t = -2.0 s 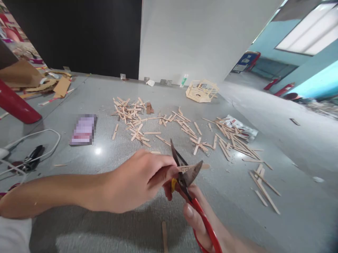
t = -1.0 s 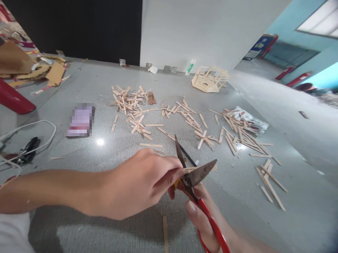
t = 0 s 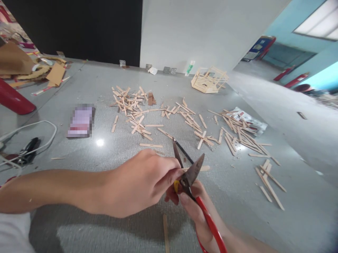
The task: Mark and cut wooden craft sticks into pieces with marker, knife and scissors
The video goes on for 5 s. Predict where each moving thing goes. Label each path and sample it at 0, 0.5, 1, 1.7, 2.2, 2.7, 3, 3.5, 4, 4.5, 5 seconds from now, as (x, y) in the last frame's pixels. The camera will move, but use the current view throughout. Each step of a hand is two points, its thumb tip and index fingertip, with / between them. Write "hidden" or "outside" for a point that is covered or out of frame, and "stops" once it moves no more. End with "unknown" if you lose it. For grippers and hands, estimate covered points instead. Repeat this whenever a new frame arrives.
scissors with red and yellow handles: (186, 185) (185, 184) (185, 184) (185, 184) (184, 182) (182, 179) (187, 181) stops
marked wooden craft stick: (192, 169) (190, 169) (189, 168) (189, 169) (190, 165) (192, 146) (191, 160) (190, 164) stops
left hand: (180, 173)/(171, 194) (178, 171)/(170, 194) (178, 171)/(170, 191) (177, 169)/(169, 193) (177, 164)/(167, 187) (183, 148)/(175, 167) (180, 164)/(172, 183) (181, 166)/(171, 187) (181, 168)/(178, 188) (182, 168)/(173, 187) (180, 167)/(170, 187)
right hand: (180, 192)/(176, 204) (180, 190)/(175, 205) (179, 190)/(174, 204) (177, 189)/(175, 205) (180, 187)/(169, 193) (182, 190)/(163, 183) (185, 193)/(168, 179) (183, 190)/(165, 182) (184, 192)/(172, 195) (182, 193)/(166, 186) (183, 194)/(168, 190)

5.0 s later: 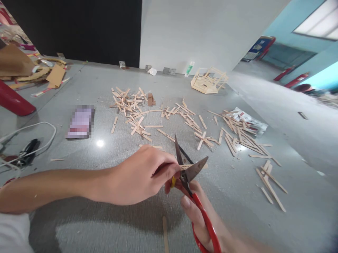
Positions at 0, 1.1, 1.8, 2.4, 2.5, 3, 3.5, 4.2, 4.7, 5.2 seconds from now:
marked wooden craft stick: (189, 167) (189, 166) (189, 167) (188, 168) (188, 168) (187, 166) (185, 166) (185, 169) (182, 170) (184, 163)
left hand: (179, 169)/(169, 189) (180, 168)/(166, 189) (176, 170)/(165, 189) (174, 170)/(160, 185) (175, 169)/(160, 186) (174, 168)/(158, 180) (175, 166)/(162, 175) (173, 152)/(169, 163) (173, 154)/(169, 163) (173, 153)/(167, 161)
right hand: (182, 196)/(167, 192) (178, 193)/(165, 185) (178, 187)/(173, 199) (179, 186)/(171, 201) (179, 186)/(172, 201) (178, 186)/(174, 201) (176, 188)/(169, 199) (179, 193)/(166, 192) (174, 191)/(170, 199) (178, 187)/(167, 192)

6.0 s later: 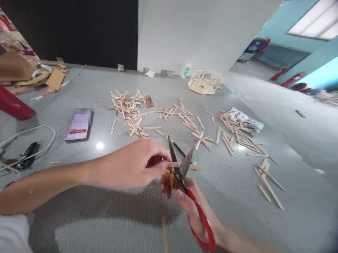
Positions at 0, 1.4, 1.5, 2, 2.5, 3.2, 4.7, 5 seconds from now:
marked wooden craft stick: (184, 166) (177, 173) (179, 173) (181, 168) (183, 171) (180, 175) stops
left hand: (167, 167)/(169, 182) (166, 170)/(160, 184) (167, 168)/(162, 182) (175, 165)/(165, 177) (175, 160)/(168, 174) (176, 160)/(162, 173) (175, 161)/(165, 174) (169, 163)/(162, 176)
right hand: (175, 189)/(164, 187) (172, 195)/(164, 194) (174, 195)/(164, 194) (175, 189)/(167, 192) (174, 188)/(169, 195) (171, 189)/(166, 199) (175, 198)/(163, 189) (172, 196)/(162, 190)

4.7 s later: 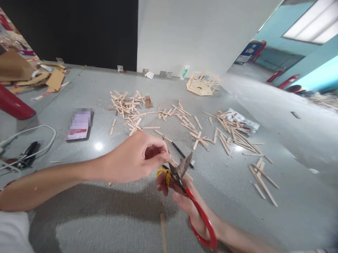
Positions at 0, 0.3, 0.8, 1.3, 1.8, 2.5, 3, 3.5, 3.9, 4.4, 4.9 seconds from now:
marked wooden craft stick: (181, 169) (178, 170) (179, 170) (183, 169) (184, 169) (189, 169) (187, 168) (186, 167) (192, 167) stops
left hand: (173, 159)/(164, 171) (167, 161)/(161, 173) (172, 161)/(168, 174) (176, 158)/(169, 172) (176, 157)/(174, 171) (177, 157)/(167, 174) (176, 157)/(171, 172) (177, 158)/(170, 172) (179, 158)/(168, 176) stops
right hand: (173, 194)/(162, 187) (170, 192)/(161, 188) (171, 190)/(165, 192) (174, 187)/(166, 192) (173, 187)/(168, 196) (175, 185)/(168, 192) (176, 186)/(168, 195) (175, 184)/(167, 191) (175, 183)/(170, 191) (176, 184)/(171, 199) (175, 184)/(165, 193)

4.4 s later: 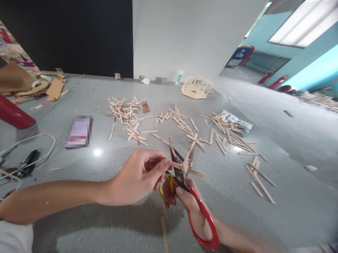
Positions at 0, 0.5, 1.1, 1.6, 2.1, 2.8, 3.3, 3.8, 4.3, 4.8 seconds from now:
scissors with red and yellow handles: (181, 180) (181, 179) (183, 181) (182, 181) (183, 182) (183, 183) (181, 183) (199, 176) (214, 171) (214, 166)
marked wooden craft stick: (186, 169) (186, 167) (183, 163) (182, 164) (183, 166) (181, 164) (182, 158) (183, 160) (186, 167) (186, 169)
left hand: (175, 161)/(165, 180) (173, 160)/(166, 179) (190, 187)/(170, 202) (179, 187)/(160, 195) (179, 191)/(165, 205) (179, 181)/(168, 202) (179, 176)/(172, 196) (180, 177)/(173, 196) (178, 183)/(171, 201) (178, 184)/(166, 199)
right hand: (174, 186)/(170, 202) (173, 185)/(164, 195) (169, 194)/(162, 194) (174, 191)/(166, 188) (177, 185)/(176, 199) (180, 189)/(170, 198) (182, 190)/(168, 195) (183, 177)/(176, 191) (185, 166)/(187, 184) (187, 163)/(183, 173)

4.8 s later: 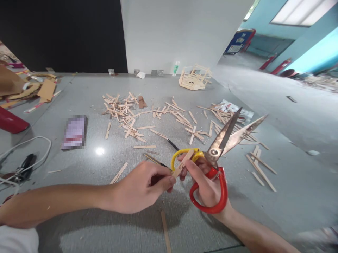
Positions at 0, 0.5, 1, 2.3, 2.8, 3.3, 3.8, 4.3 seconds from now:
scissors with red and yellow handles: (211, 159) (198, 161) (180, 177) stops
marked wooden craft stick: (183, 164) (184, 151) (182, 157) (178, 163) (178, 162) (176, 154) (179, 160) (179, 160)
left hand: (175, 179)/(163, 195) (171, 158)/(168, 174) (167, 160)/(166, 178) (166, 168)/(165, 188) (168, 169)/(165, 189) (166, 160)/(164, 181) (169, 165)/(168, 183) (168, 166)/(164, 188)
right hand: (183, 157)/(181, 168) (191, 168)/(173, 169) (179, 193)/(162, 179) (170, 182)/(172, 197) (170, 179)/(172, 196) (172, 184)/(161, 181) (172, 180)/(168, 190) (172, 180)/(169, 196)

